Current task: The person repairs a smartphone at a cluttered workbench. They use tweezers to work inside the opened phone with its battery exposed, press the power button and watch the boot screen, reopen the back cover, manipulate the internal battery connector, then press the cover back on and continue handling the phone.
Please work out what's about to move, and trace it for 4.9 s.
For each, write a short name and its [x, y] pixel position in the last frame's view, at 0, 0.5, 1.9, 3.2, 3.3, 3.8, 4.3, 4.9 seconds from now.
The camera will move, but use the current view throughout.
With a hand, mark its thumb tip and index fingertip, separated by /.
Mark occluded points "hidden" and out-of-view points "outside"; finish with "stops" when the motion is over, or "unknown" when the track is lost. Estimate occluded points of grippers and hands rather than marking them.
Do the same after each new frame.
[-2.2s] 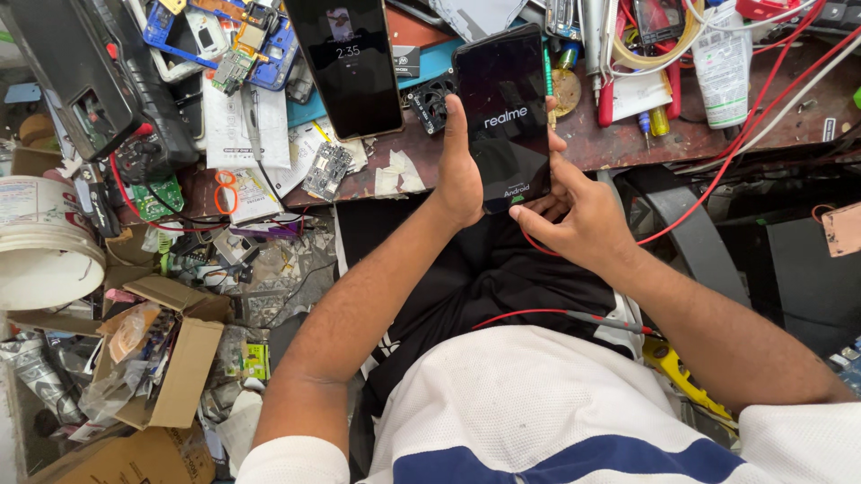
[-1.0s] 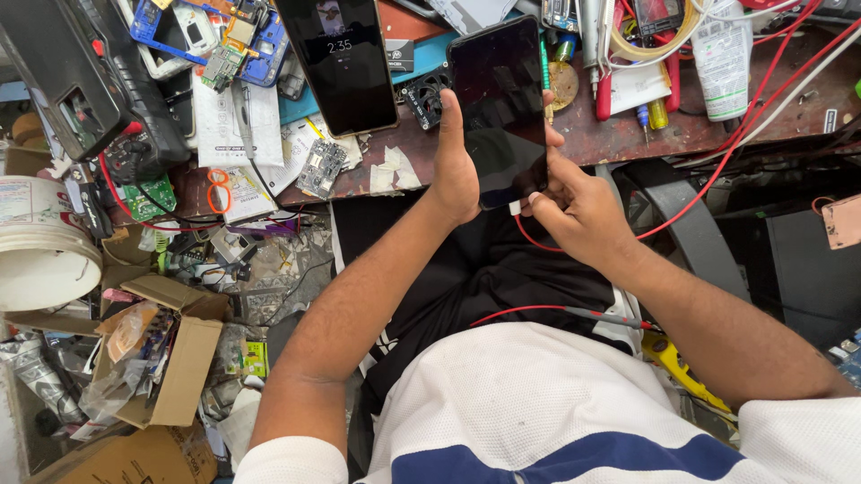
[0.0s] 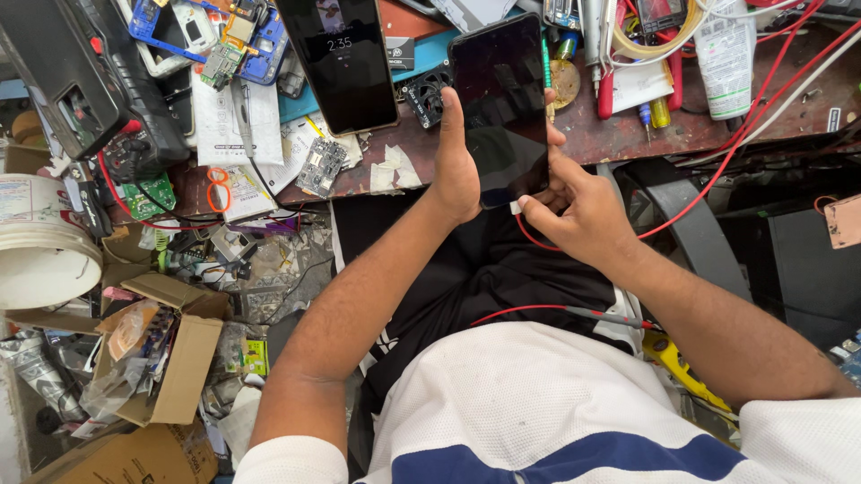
black realme smartphone with exposed battery: [500, 110] [501, 111] [501, 110] [565, 112] [556, 119] [546, 119] [552, 122] [544, 104]
red charging cable: [686, 210] [686, 210] [686, 210] [707, 155] [695, 158] [682, 157] [684, 171] [667, 141]
left hand: [441, 89]/[551, 96] [441, 89]/[551, 97] [442, 90]/[552, 97] [532, 166]/[514, 125] [523, 174]/[501, 132] [509, 159]/[488, 117] [508, 155]/[491, 110] [506, 154]/[486, 107]
right hand: [523, 203]/[537, 182] [524, 203]/[535, 178] [525, 203]/[537, 180] [617, 191]/[572, 137] [613, 193]/[558, 142] [595, 216]/[557, 138] [622, 231]/[567, 153] [621, 147]/[552, 138]

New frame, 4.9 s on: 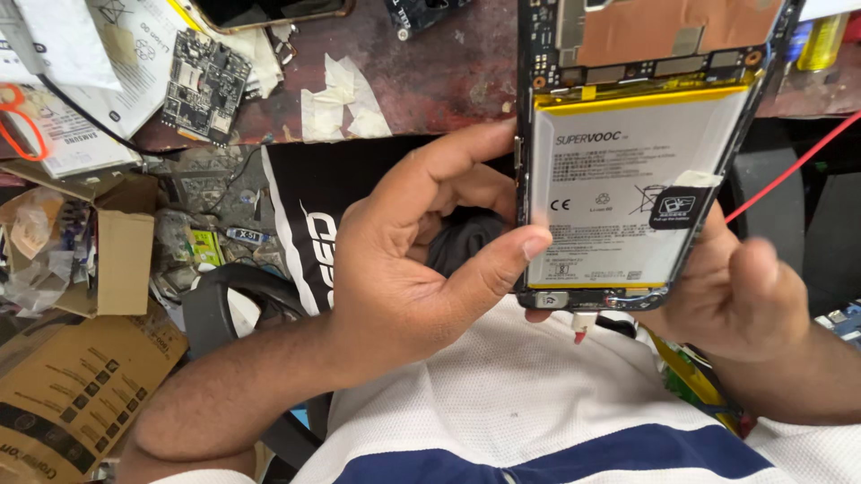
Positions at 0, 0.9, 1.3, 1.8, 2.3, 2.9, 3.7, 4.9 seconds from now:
black realme smartphone with exposed battery: [626, 134] [580, 171] [578, 168] [586, 166] [586, 165] [557, 184] [552, 188] [476, 178]
red charging cable: [787, 175] [778, 249] [775, 260] [777, 255] [776, 258] [761, 244] [775, 221] [751, 321]
left hand: [537, 243]/[511, 123] [541, 341]/[560, 315] [562, 328]/[563, 305] [568, 317]/[570, 301] [559, 339]/[568, 306] [556, 346]/[529, 320] [562, 348]/[530, 331] [375, 160]/[486, 134]
right hand: [747, 256]/[614, 175] [651, 310]/[570, 166] [647, 302]/[549, 177] [652, 293]/[554, 172] [669, 289]/[583, 167] [680, 313]/[544, 217] [675, 272]/[551, 251] [682, 449]/[692, 426]

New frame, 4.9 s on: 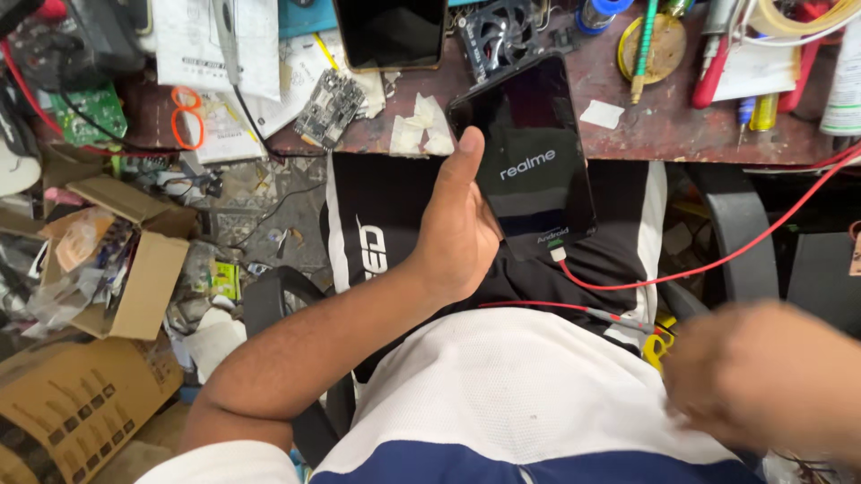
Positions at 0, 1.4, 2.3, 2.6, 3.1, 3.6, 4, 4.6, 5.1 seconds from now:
black realme smartphone with exposed battery: [530, 157] [520, 150] [533, 136] [532, 136] [532, 136] [533, 137] [534, 139] [526, 184] [577, 243]
red charging cable: [727, 258] [779, 229] [751, 212] [751, 212] [751, 212] [751, 212] [751, 212] [777, 285] [793, 230]
left hand: [466, 136]/[536, 133] [454, 117]/[530, 116] [447, 81]/[559, 89] [444, 79]/[553, 87] [452, 75]/[557, 88] [461, 79]/[549, 83] [464, 93]/[548, 102] [588, 273]/[576, 142] [558, 304]/[616, 210]
right hand: [689, 434]/[696, 412] [625, 187]/[646, 135] [563, 208]/[614, 91] [561, 210]/[589, 101] [563, 207]/[577, 113] [564, 208]/[566, 128] [559, 210]/[572, 124] [541, 306]/[585, 269] [616, 250]/[680, 223]

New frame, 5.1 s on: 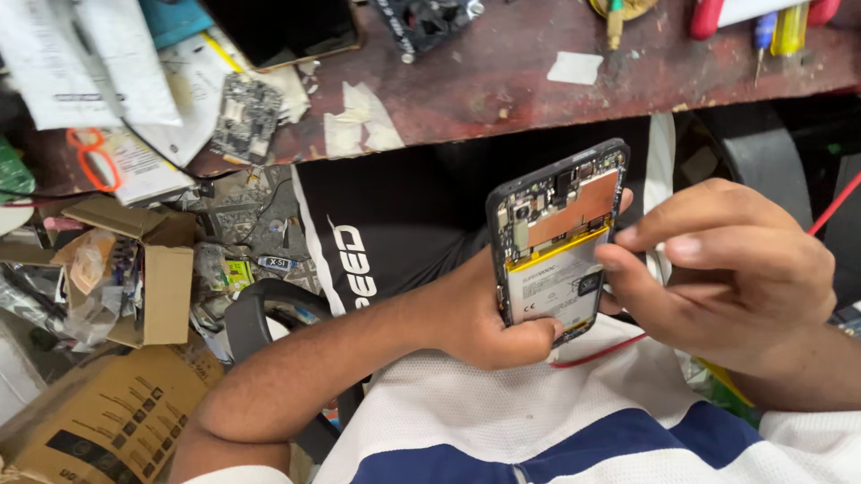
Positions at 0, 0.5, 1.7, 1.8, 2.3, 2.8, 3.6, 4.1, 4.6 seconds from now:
black realme smartphone with exposed battery: [558, 249] [584, 242] [573, 230] [574, 230] [579, 228] [585, 238] [575, 238] [558, 245] [402, 219]
red charging cable: [834, 206] [614, 329] [606, 326] [595, 330] [598, 334] [572, 349] [554, 356] [599, 362] [749, 268]
left hand: [543, 323]/[602, 204] [551, 315]/[603, 208] [544, 309]/[593, 249] [551, 307]/[584, 272] [560, 316]/[586, 265] [541, 336]/[565, 188] [542, 325]/[532, 194] [522, 317]/[588, 275] [485, 260]/[398, 100]
right hand: [605, 253]/[679, 227] [608, 244]/[669, 182] [602, 242]/[660, 204] [587, 264]/[633, 257] [592, 253]/[615, 295] [602, 241]/[575, 329] [581, 270]/[557, 302] [651, 235]/[719, 216] [557, 285]/[561, 244]

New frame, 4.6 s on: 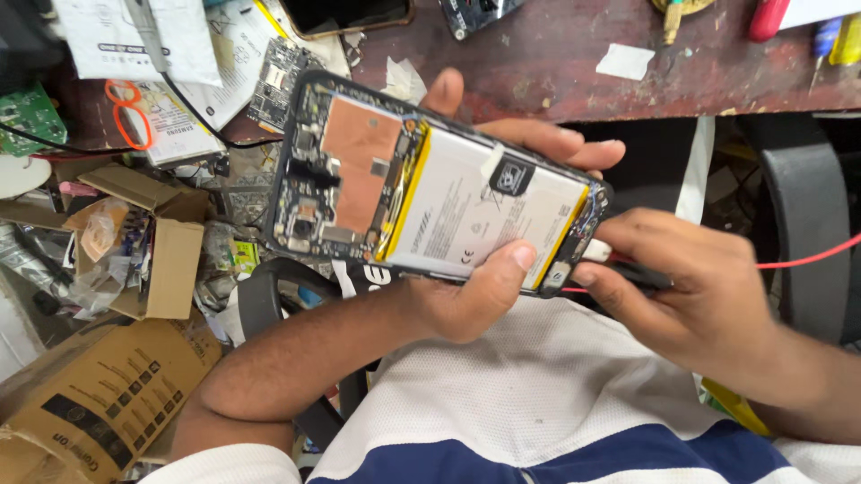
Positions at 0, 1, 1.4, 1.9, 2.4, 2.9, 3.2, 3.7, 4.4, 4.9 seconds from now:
black realme smartphone with exposed battery: [437, 188] [494, 206] [494, 205] [492, 230] [492, 229] [500, 223] [581, 253] [601, 281] [607, 287] [617, 306]
red charging cable: [800, 262] [803, 187] stops
left hand: [518, 239]/[446, 63] [508, 273]/[541, 112] [516, 290]/[565, 114] [522, 310]/[573, 146] [525, 319]/[566, 172] [525, 325]/[577, 304] [539, 341]/[615, 274] [555, 343]/[636, 286] [557, 351]/[637, 306] [555, 362]/[619, 353]
right hand: [583, 277]/[591, 235] [608, 324]/[638, 250] [575, 342]/[610, 283] [609, 358]/[623, 317] [607, 360]/[614, 318] [627, 339]/[686, 282] [720, 264]/[674, 166] [659, 269]/[620, 250] [659, 280]/[637, 255] [630, 287]/[635, 272]

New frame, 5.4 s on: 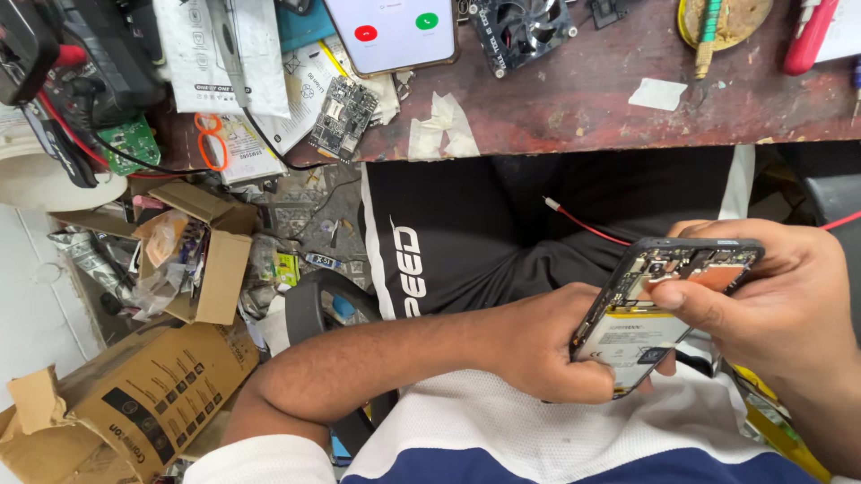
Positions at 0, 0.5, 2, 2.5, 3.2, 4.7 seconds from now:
black realme smartphone with exposed battery: [652, 316] [637, 315] [678, 237] [686, 236] [682, 221] [670, 214]
left hand: [601, 377]/[652, 367] [588, 372]/[660, 343] [469, 129]/[433, 37] [615, 265]/[634, 213] [618, 275]/[638, 202] [644, 310]/[636, 223]
right hand: [656, 287]/[656, 278] [683, 289]/[661, 246] [742, 177]/[713, 184] [761, 183]/[733, 183] [741, 200]/[710, 172] [643, 272]/[661, 135]

